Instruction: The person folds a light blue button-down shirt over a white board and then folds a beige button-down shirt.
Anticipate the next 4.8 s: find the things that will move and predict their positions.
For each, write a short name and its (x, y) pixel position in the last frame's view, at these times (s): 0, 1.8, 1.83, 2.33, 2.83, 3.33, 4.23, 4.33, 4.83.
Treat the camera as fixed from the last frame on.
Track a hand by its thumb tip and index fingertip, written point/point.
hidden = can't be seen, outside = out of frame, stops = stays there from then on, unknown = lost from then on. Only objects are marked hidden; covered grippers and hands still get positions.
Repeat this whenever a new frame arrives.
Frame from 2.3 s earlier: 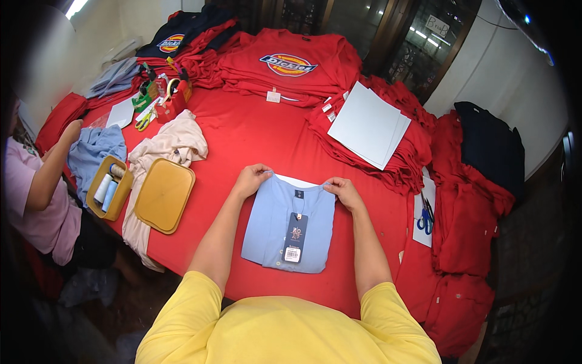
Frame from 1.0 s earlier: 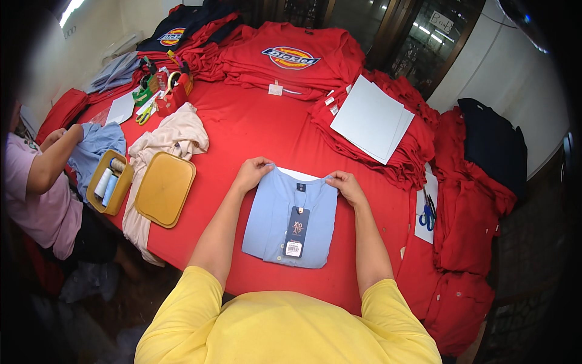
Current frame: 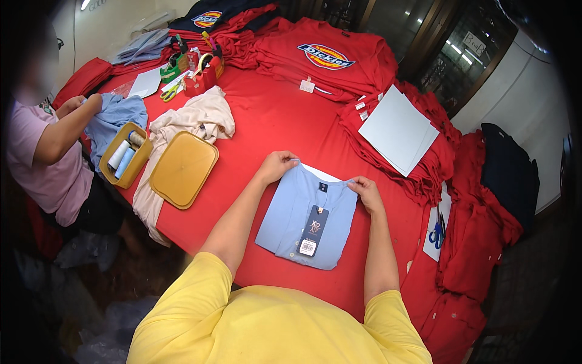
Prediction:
folded light blue button-down shirt: (307, 217) (308, 217) (308, 217) (272, 139) (286, 143) (288, 143) (277, 123) (266, 114) (260, 109)
left hand: (297, 162)/(297, 160) (297, 162)/(297, 161) (297, 162)/(297, 161) (269, 85)/(270, 82) (264, 91)/(264, 89) (242, 122)/(242, 124) (272, 147)/(288, 133) (263, 139)/(278, 125) (244, 151)/(253, 116)
right hand: (349, 184)/(346, 182) (349, 184)/(347, 183) (349, 184)/(347, 183) (314, 114)/(315, 114) (325, 120)/(326, 120) (329, 124)/(331, 124) (312, 100)/(314, 99) (301, 92)/(303, 90) (306, 102)/(308, 97)

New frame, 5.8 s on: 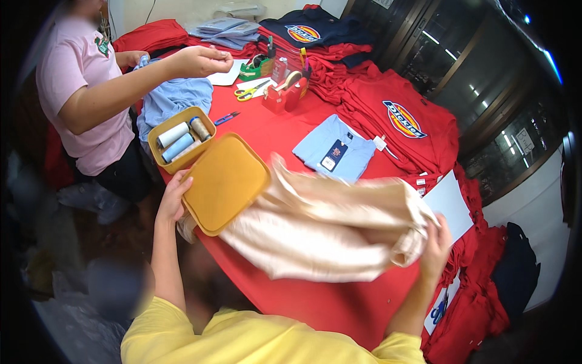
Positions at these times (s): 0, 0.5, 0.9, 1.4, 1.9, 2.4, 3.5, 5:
beige button-down shirt: (327, 227) (364, 320) (361, 324) (351, 324) (354, 313) (355, 305) (361, 318) (320, 355)
mustard yellow plastic lid: (225, 183) (252, 142) (263, 142) stops
left hand: (190, 178)/(194, 172) (232, 135)/(227, 131) (251, 150)/(241, 132) (295, 200)/(290, 175) (248, 212)/(231, 188) (274, 254)/(268, 233) (280, 252)/(275, 232) (220, 225)/(221, 226)
right hand: (427, 221)/(425, 215) (467, 314)/(464, 311) (443, 311)/(440, 310) (427, 304)/(426, 301) (368, 312)/(373, 299) (371, 335)/(384, 327) (395, 330)/(391, 334) (435, 358)/(437, 346)

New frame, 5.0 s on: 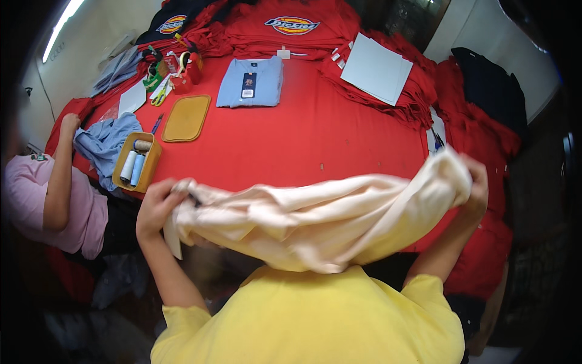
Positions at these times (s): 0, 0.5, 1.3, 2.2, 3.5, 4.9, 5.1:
beige button-down shirt: (314, 223) (299, 171) (294, 177) (312, 193) (306, 178) (272, 156) (266, 155)
left hand: (185, 187)/(188, 189) (202, 188)/(190, 184) (194, 188)/(193, 185) (169, 202)/(177, 197) (224, 94)/(225, 94) (199, 187)/(191, 181) (199, 190)/(190, 179)
right hand: (445, 176)/(438, 165) (386, 215)/(396, 218) (405, 216)/(413, 214) (484, 261)/(485, 249) (406, 121)/(393, 121) (236, 112)/(226, 107) (225, 118)/(222, 115)

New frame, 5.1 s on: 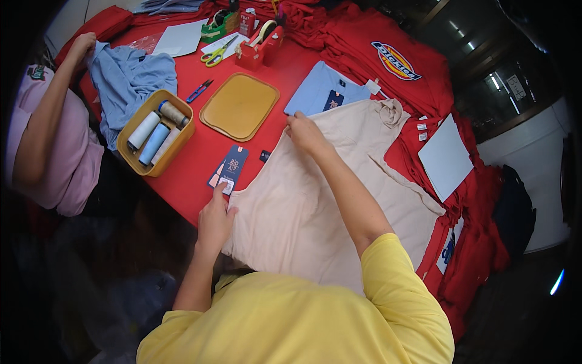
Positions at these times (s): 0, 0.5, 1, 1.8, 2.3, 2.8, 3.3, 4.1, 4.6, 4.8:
beige button-down shirt: (320, 200) (318, 197) (327, 199) (336, 211) (341, 218) (344, 217) (350, 220) (337, 225) (348, 229) (352, 230)
left hand: (229, 204)/(223, 187) (225, 223)/(217, 218) (223, 223)/(217, 213) (284, 133)/(282, 121) (293, 130)/(291, 122) (304, 160)/(308, 147) (321, 149)/(328, 139) (227, 212)/(215, 203) (225, 209)/(226, 193) (261, 191)/(268, 178)
right hand: (289, 129)/(287, 122) (280, 125)/(282, 121) (279, 125)/(282, 120) (404, 250)/(412, 243) (405, 258)/(417, 255) (408, 232)/(417, 227) (415, 208)/(422, 201) (383, 312)/(391, 314) (402, 292)/(407, 289) (418, 263)/(419, 262)

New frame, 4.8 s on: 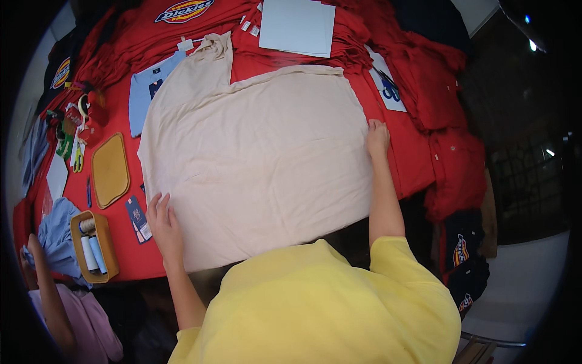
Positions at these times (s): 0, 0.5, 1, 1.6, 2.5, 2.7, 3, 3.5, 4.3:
beige button-down shirt: (255, 164) (254, 148) (232, 162) (232, 162) (232, 162) (232, 162) (232, 162) (232, 162) (254, 152)
white cardboard folding board: (296, 26) (296, 26) (297, 26) (206, 70) (185, 181) stops
left hand: (169, 210)/(164, 196) (173, 173)/(168, 159) (178, 172)/(166, 156) (167, 189)/(154, 177) (194, 201)/(182, 188) (202, 192)/(185, 181) (202, 192)/(184, 182) (203, 189)/(181, 178) (199, 189)/(174, 172)
right hand: (368, 125)/(369, 123) (362, 106)/(367, 103) (258, 35)/(282, 22) (264, 62)/(255, 53) (205, 133)/(198, 130) (206, 132)/(197, 127) (207, 132)/(195, 129) (205, 134)/(195, 131) (222, 74)/(233, 62)

